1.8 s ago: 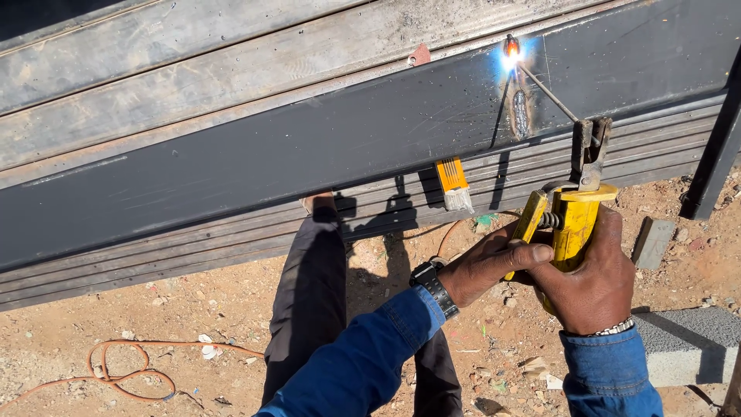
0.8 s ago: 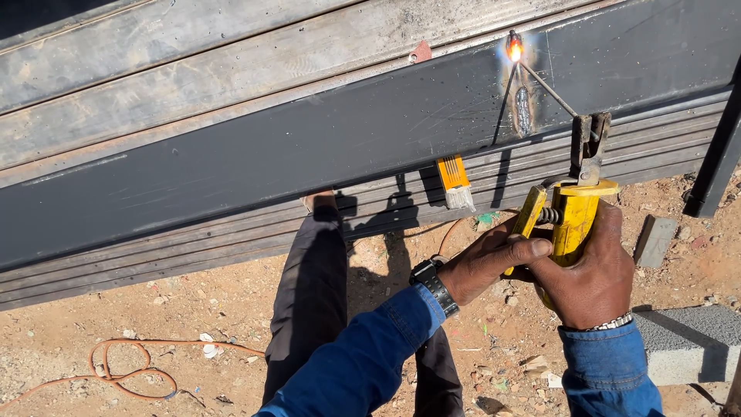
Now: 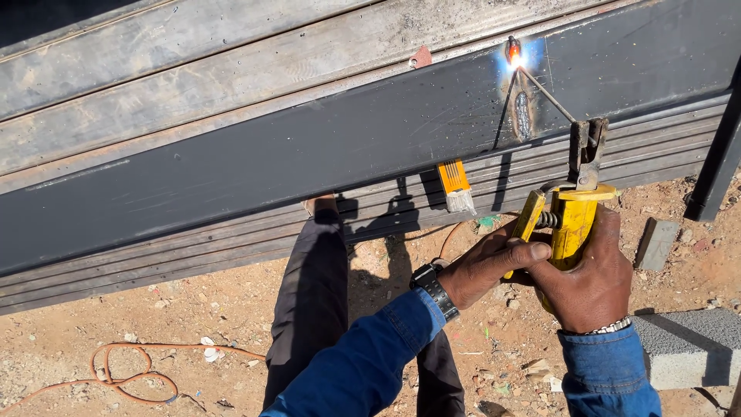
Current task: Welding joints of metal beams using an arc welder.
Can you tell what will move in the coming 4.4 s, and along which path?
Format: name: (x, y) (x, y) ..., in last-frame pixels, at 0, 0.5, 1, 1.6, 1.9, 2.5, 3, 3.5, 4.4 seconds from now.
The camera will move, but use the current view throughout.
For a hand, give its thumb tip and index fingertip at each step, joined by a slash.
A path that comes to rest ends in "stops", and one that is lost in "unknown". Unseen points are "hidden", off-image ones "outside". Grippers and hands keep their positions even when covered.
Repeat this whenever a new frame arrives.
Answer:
left hand: (537, 253)/(555, 247) (536, 251)/(556, 241) (536, 249)/(555, 238) (536, 248)/(553, 238) (535, 250)/(551, 233) (533, 248)/(551, 241) (532, 247)/(549, 243) (532, 246)/(548, 238) (531, 246)/(548, 234)

